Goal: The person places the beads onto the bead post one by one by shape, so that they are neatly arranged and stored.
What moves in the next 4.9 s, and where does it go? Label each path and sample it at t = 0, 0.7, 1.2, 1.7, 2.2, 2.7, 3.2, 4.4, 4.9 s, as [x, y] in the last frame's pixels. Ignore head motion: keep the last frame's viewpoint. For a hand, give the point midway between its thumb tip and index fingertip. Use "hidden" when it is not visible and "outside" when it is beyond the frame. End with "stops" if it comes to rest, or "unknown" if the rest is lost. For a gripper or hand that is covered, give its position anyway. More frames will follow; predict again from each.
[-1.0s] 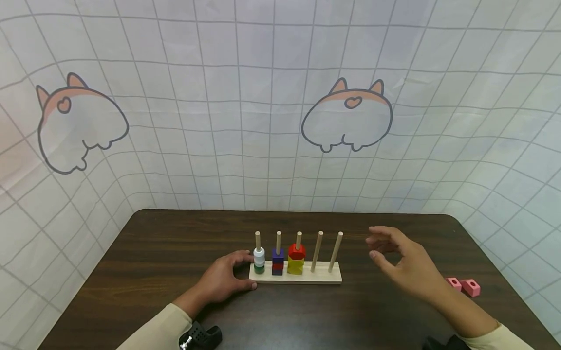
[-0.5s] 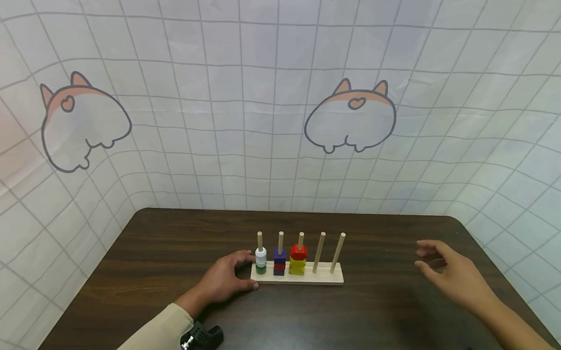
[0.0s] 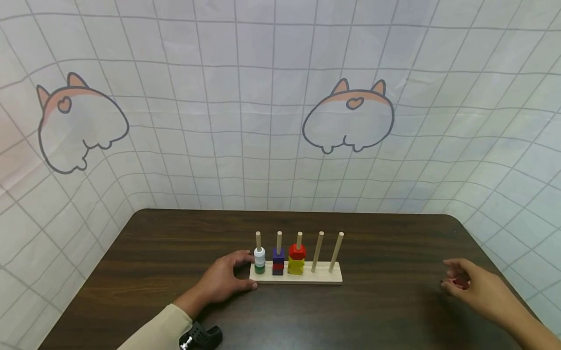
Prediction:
pink trapezoid bead: [456, 283] [440, 280] [419, 273] [415, 273] [411, 270] [394, 265] [373, 249] [340, 225] [326, 229]
right hand: [435, 269] [428, 272] [409, 267] [411, 265] [404, 265] [387, 260] [369, 246] [339, 223] [327, 228]

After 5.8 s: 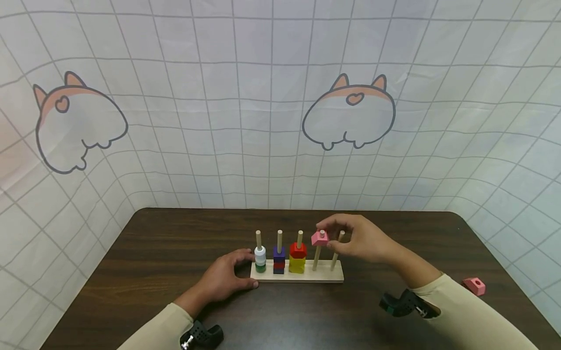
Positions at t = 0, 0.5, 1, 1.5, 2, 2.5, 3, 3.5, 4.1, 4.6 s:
pink trapezoid bead: [320, 238] [317, 252] [316, 261] stops
pink trapezoid bead: [474, 286] [474, 286] [474, 286] [474, 286] [474, 286] [474, 286] [473, 285] [471, 284] [459, 278] [418, 266]
right hand: [321, 235] [320, 250] [318, 259] [315, 262] [341, 258] [388, 259] [437, 263] [459, 273] [450, 270] [412, 263]

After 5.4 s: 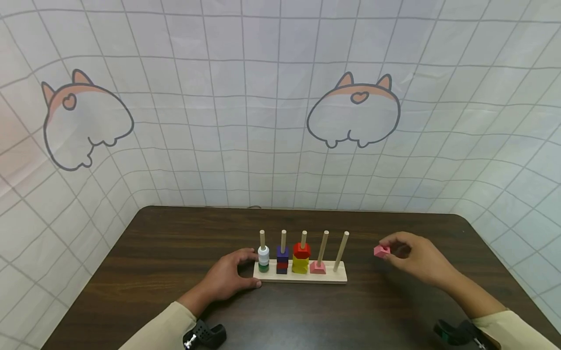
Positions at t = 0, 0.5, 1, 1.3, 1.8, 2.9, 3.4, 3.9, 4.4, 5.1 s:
pink trapezoid bead: [382, 251] [371, 237] [359, 225] [348, 223] [332, 228] [322, 248] [319, 260] stops
right hand: [377, 248] [367, 236] [357, 226] [347, 225] [332, 228] [323, 242] [320, 256] [321, 253] [351, 243] unknown

